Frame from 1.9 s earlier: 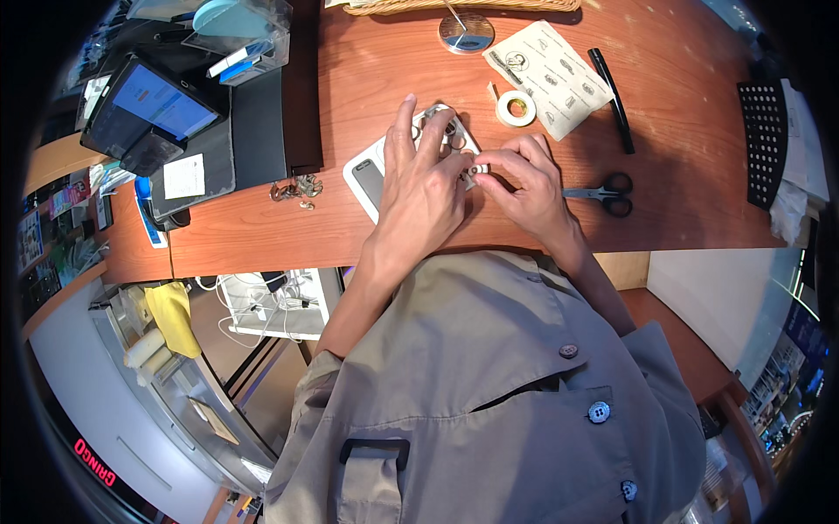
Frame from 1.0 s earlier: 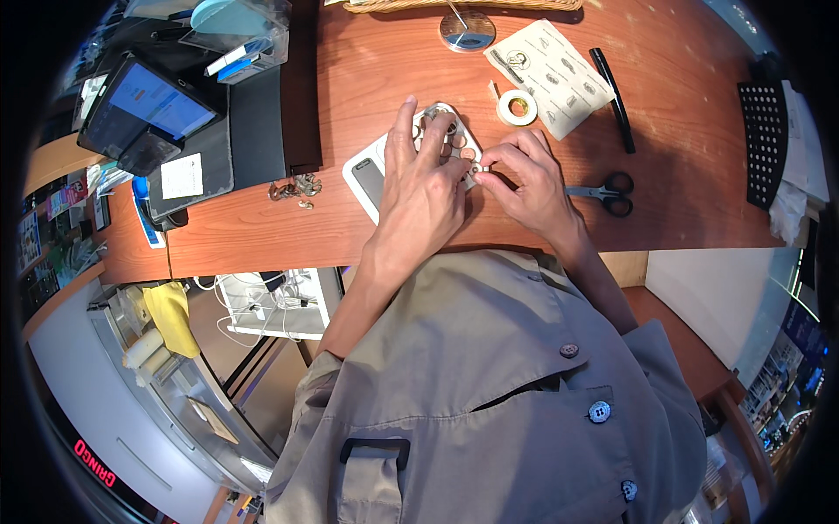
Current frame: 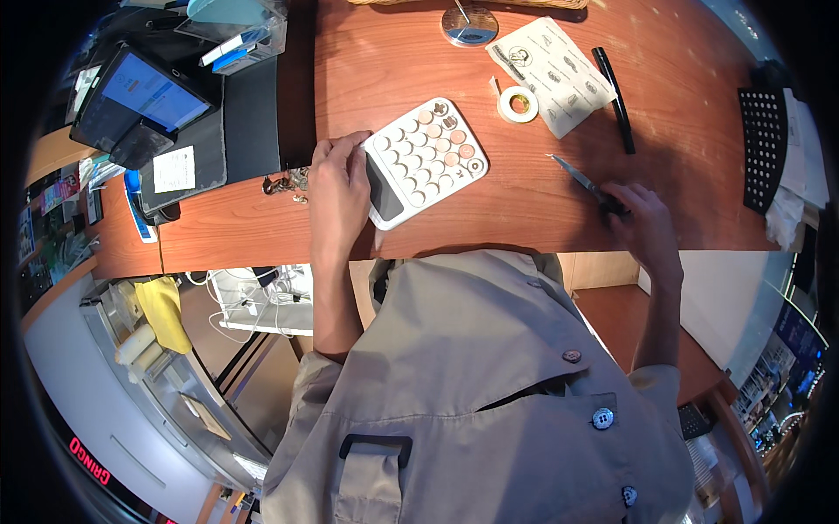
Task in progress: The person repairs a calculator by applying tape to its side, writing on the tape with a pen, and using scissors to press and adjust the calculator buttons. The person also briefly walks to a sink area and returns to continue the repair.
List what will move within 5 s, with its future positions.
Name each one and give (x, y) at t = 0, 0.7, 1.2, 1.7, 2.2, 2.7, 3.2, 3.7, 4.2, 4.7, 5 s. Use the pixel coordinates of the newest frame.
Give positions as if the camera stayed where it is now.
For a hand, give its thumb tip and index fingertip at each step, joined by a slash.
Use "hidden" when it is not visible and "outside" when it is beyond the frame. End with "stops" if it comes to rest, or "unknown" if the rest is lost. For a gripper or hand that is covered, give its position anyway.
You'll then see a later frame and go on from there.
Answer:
white calculator with round keys: (419, 162) (428, 191) (434, 196) (434, 195) (434, 196) (434, 197) (434, 192) stops
black-handled scissors: (591, 189) (544, 223) (514, 243) (509, 243) (506, 240) (505, 237) (531, 223) (540, 205) (543, 198) (544, 196) (545, 190)
left hand: (360, 155)/(364, 138) (379, 180)/(382, 157) (445, 171)/(449, 163) (445, 173)/(447, 161) (454, 171)/(457, 161) (455, 170)/(456, 161) (444, 178)/(443, 173) (449, 177)/(450, 168) (449, 174)/(460, 164) (439, 172)/(437, 167) (444, 179)/(439, 171)
right hand: (619, 214)/(609, 187) (551, 254)/(538, 221) (517, 273)/(509, 238) (509, 265)/(504, 231) (506, 262)/(501, 228) (508, 257)/(501, 224) (539, 242)/(523, 214) (558, 217)/(535, 199) (562, 209)/(538, 191) (560, 208)/(534, 188) (561, 201)/(533, 183)

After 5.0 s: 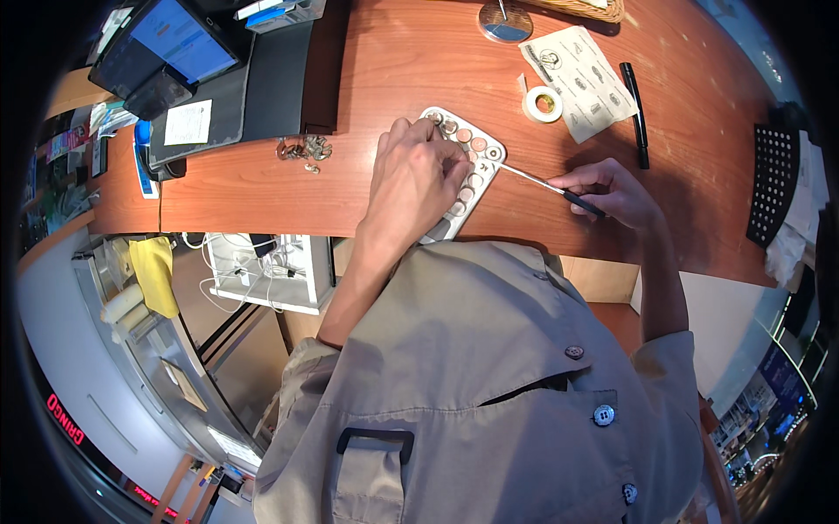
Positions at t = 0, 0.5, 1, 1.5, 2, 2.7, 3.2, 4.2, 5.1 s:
black-handled scissors: (558, 191) (560, 175) (557, 161) (567, 166) (574, 170) (578, 161) (576, 161) (571, 206) (557, 227)
left hand: (461, 166)/(457, 158) (466, 166)/(462, 160) (433, 148)/(433, 126) (424, 134)/(438, 108) (442, 129)/(463, 106) (470, 129)/(489, 110) stops
right hand: (572, 205)/(547, 183) (580, 189)/(552, 170) (578, 172)/(552, 157) (587, 181)/(559, 162) (598, 175)/(569, 170) (599, 158)/(568, 162) (596, 162)/(569, 162) (597, 223)/(570, 203) (569, 241)/(551, 218)

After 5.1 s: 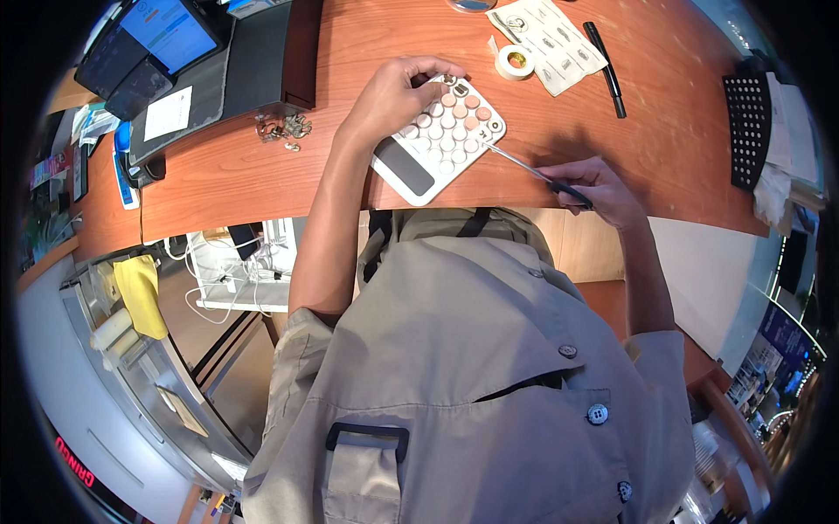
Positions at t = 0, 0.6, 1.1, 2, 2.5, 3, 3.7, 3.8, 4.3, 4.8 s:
white calculator with round keys: (438, 140) (436, 134) (436, 134) (435, 137) (428, 145) (428, 147) (432, 152) (431, 151) (428, 158) (426, 165)
black-handled scissors: (544, 178) (539, 178) (531, 179) (516, 195) (518, 192) (521, 184) (522, 178) (522, 181) (497, 203) (456, 197)
left hand: (442, 88)/(457, 76) (441, 84)/(457, 73) (441, 84)/(456, 73) (436, 86)/(448, 73) (406, 98)/(413, 82) (404, 102)/(412, 85) (405, 109)/(411, 90) (406, 107)/(413, 88) (416, 91)/(432, 88) (403, 99)/(421, 89)
right hand: (559, 190)/(536, 171) (553, 189)/(531, 170) (542, 197)/(523, 175) (522, 214)/(509, 188) (525, 209)/(512, 181) (531, 196)/(513, 178) (533, 187)/(514, 177) (532, 188)/(514, 177) (506, 212)/(487, 197) (467, 200)/(446, 194)

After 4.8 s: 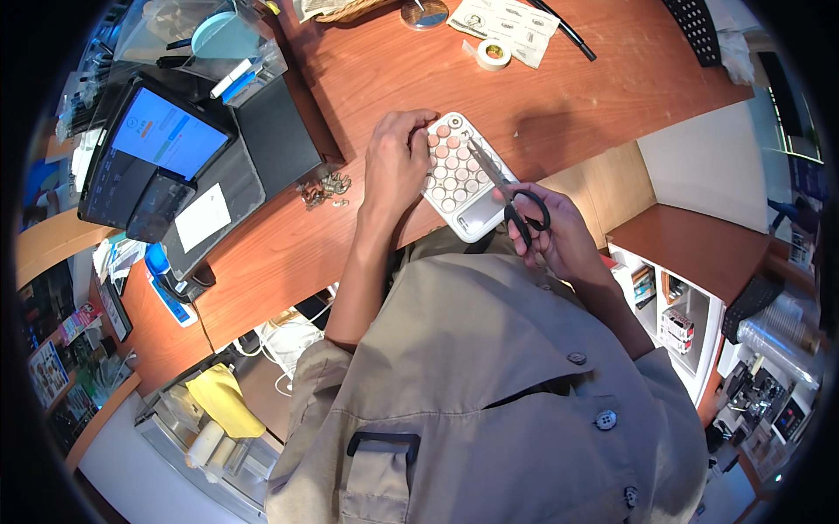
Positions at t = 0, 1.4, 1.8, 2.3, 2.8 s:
black-handled scissors: (506, 191) (531, 158) (529, 150) (530, 145) (530, 142)
left hand: (419, 129)/(429, 114) (458, 152)/(456, 142) stops
right hand: (518, 189)/(495, 193) (548, 154)/(521, 164) (548, 144)/(522, 157) (550, 140)/(526, 152) (544, 140)/(525, 147)

